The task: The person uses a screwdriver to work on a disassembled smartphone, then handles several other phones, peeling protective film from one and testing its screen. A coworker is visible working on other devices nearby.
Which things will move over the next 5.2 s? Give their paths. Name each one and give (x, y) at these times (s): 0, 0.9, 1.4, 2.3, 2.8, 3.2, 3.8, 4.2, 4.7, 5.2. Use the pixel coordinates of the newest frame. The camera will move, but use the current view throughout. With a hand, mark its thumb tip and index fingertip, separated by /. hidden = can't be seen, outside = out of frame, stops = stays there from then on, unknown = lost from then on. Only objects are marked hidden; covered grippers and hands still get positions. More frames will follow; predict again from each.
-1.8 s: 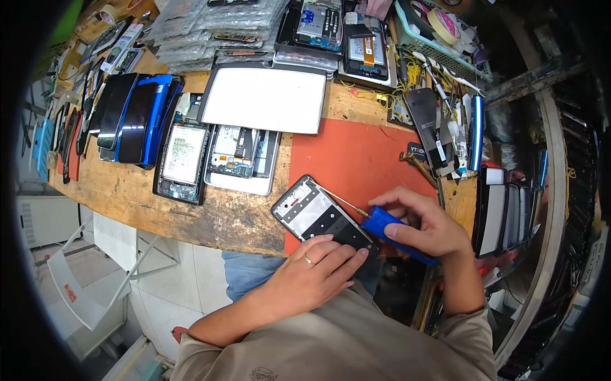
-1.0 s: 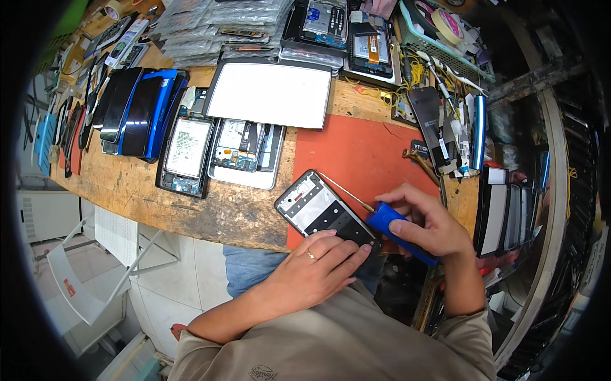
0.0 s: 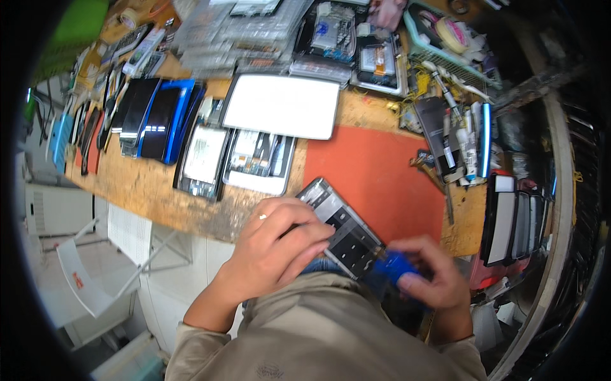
blue rotary screwdriver tool: (393, 268) (466, 249) (425, 287) (408, 219) (408, 218) (409, 221) (423, 222) (422, 220) (429, 213) (432, 253)
disassembled phone frame: (340, 229) (343, 231) (343, 231) (343, 231) (343, 231) (343, 231) (346, 236) (327, 231) (374, 243) (334, 212)
left hand: (324, 256)/(326, 239) (269, 321)/(242, 311) (347, 260)/(340, 255) outside outside outside (350, 207)/(337, 201) (345, 262)/(368, 234) (352, 271)/(346, 267) (308, 223)/(309, 216)
right hand: (400, 283)/(392, 247) (464, 276)/(461, 229) (419, 302)/(410, 268) (397, 227)/(409, 186) (397, 226)/(412, 185) (397, 226)/(411, 182) (412, 224)/(429, 188) (416, 221)/(433, 185) (427, 215)/(441, 180) (448, 241)/(441, 213)

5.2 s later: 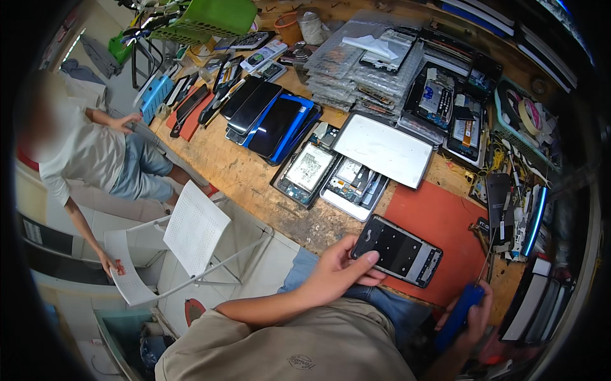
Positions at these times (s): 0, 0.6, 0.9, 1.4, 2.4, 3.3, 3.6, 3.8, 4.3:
blue rotary screwdriver tool: (460, 312) (438, 327) (417, 350) (411, 352) (423, 330) (461, 303) (471, 301) (458, 312) (433, 343)
disassembled phone frame: (397, 251) (395, 262) (399, 267) (385, 259) (383, 258) (380, 251) (371, 274) stops
left hand: (375, 252)/(376, 248) (378, 276)/(380, 268) (385, 294)/(410, 271) (396, 303)/(416, 282) (386, 306)/(409, 275) (365, 283)/(395, 274) (352, 299)/(385, 292) (353, 302)/(380, 287) (362, 292)/(366, 289)
right hand: (477, 304)/(481, 280) (453, 319)/(455, 294) (422, 347)/(425, 323) (415, 347)/(417, 324) (428, 320)/(431, 300) (452, 301)/(453, 279) (462, 305)/(465, 275) (446, 323)/(452, 292) (425, 356)/(425, 324)

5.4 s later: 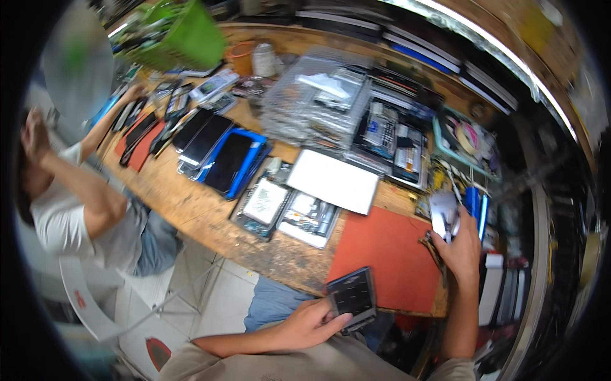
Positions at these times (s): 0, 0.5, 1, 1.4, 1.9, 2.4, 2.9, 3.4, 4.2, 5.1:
disassembled phone frame: (352, 299) (362, 272) (297, 268) (168, 233) (217, 220) (285, 229) (361, 245) (374, 240) stops
silver-backed display panel: (444, 215) (436, 248) (319, 269) (192, 235) (235, 220) (301, 234) (376, 242) (391, 240) (395, 242) (390, 241)
black screen with blue card: (232, 162) (232, 162) (232, 162) (232, 162) (232, 162) (232, 162) (232, 162) (234, 162) (248, 188) (246, 182)
blue-edged phone body with loose parts: hidden hidden hidden hidden hidden hidden (227, 158) (227, 158) (227, 158) (205, 196)
left hand: (342, 316)/(345, 307) (356, 277)/(362, 267) (314, 294)/(311, 270) (192, 253)/(185, 233) (237, 239)/(231, 216) (303, 258)/(300, 238) (296, 246)/(293, 230) (240, 191)/(213, 159) (269, 223)/(243, 191) (218, 235)/(204, 231)
right hand: (436, 235)/(463, 207) (445, 252)/(450, 235) (375, 247)/(378, 232) (363, 216)/(363, 204) (345, 264)/(344, 256) (350, 263)/(350, 255) (383, 253)/(379, 240) (395, 251)/(395, 237) stops

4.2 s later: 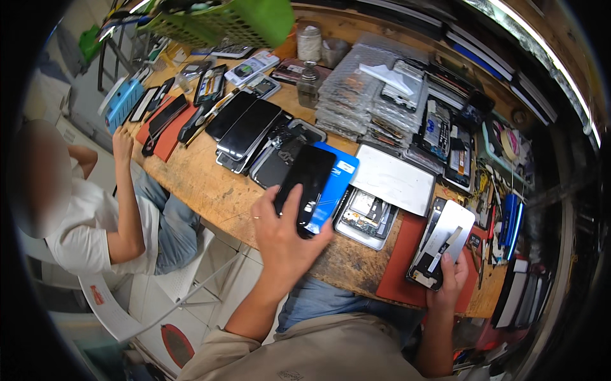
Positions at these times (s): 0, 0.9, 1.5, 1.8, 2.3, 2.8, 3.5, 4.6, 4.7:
disassembled phone frame: (426, 240) (424, 240) (248, 216) (248, 210) hidden hidden hidden hidden hidden
silver-backed display panel: (444, 244) (441, 243) (265, 223) (263, 210) (258, 205) (253, 208) (235, 181) (323, 222) (325, 223)
black screen with blue card: (315, 189) (342, 184) stops
blue-edged phone body with loose parts: (285, 154) (259, 195) (233, 217) (233, 216) (258, 216) (260, 217) (246, 189) (334, 242) (335, 243)
left hand: (324, 222)/(298, 187) (263, 233)/(247, 229) (266, 252)/(218, 212) (272, 256)/(220, 213) (271, 243)/(231, 200) (265, 241)/(244, 211) (252, 218)/(227, 184) (327, 261)/(315, 220) (329, 263)/(318, 222)
right hand: (446, 254)/(445, 240) (446, 252)/(444, 240) (267, 235)/(266, 222) (261, 224)/(266, 213) (326, 281)/(327, 248) (370, 269)/(369, 263) (372, 259)/(373, 255) (373, 264)/(373, 260) (373, 264)/(373, 260)

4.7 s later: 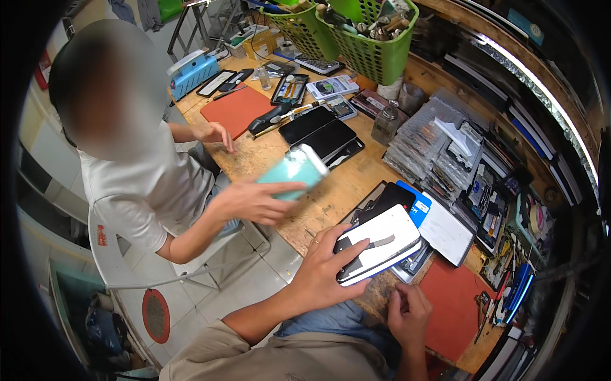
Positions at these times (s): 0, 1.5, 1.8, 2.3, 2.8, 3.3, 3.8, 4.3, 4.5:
silver-backed display panel: (376, 243) (248, 99) (257, 98) stops
blue-edged phone body with loose parts: (385, 261) (254, 104) stops
mint green iPhone with taped label: (291, 175) (291, 175) (358, 174) (326, 132) (497, 242) (502, 259) stops
left hand: (363, 281)/(368, 241) (254, 104)/(236, 97) (353, 192)/(345, 171) (315, 153)/(316, 138) (486, 235)/(488, 214) (477, 280)/(475, 281) (472, 289)/(473, 280) (469, 290)/(475, 277) (475, 275)/(472, 283)
right hand: (396, 293)/(398, 289) (391, 290)/(393, 287) (391, 291)/(393, 287) (389, 291)/(391, 287) (501, 250)/(497, 238) (519, 261)/(499, 240) (515, 262)/(498, 237) (518, 264)/(501, 237) (517, 267)/(497, 241)

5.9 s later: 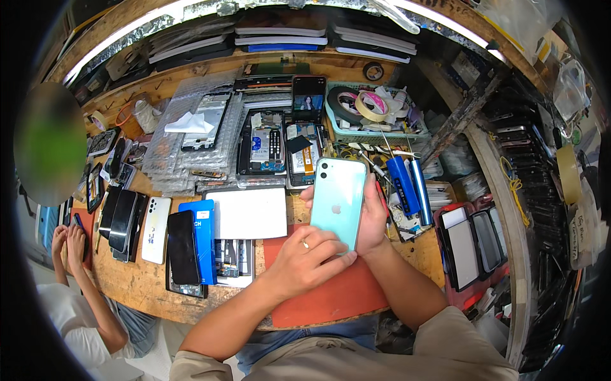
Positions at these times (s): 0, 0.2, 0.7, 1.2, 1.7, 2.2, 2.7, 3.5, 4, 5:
mint green iPhone with taped label: (337, 206) (345, 202) (223, 230) (132, 260) (130, 232) stops
white smartphone with black screen: (156, 230) (156, 230) (156, 230) (156, 230) (156, 230) (156, 221) (163, 191) (347, 189) (346, 187) (337, 193)
left hand: (337, 261)/(351, 249) (345, 254)/(350, 233) (184, 250)/(193, 235) (131, 283)/(130, 275) (126, 251)/(115, 241) (155, 251)/(146, 233) (153, 225)/(167, 204) (330, 203)/(341, 202) (288, 199)/(292, 196) (278, 199)/(284, 184)
right hand: (376, 172)/(322, 172) (388, 173)/(334, 169) (380, 178)/(327, 165) (359, 184)/(322, 182) (354, 189)/(314, 193) (341, 197)/(306, 201) (334, 198)/(303, 204) (375, 182)/(326, 178) (382, 171)/(328, 164) (373, 176)/(319, 171)

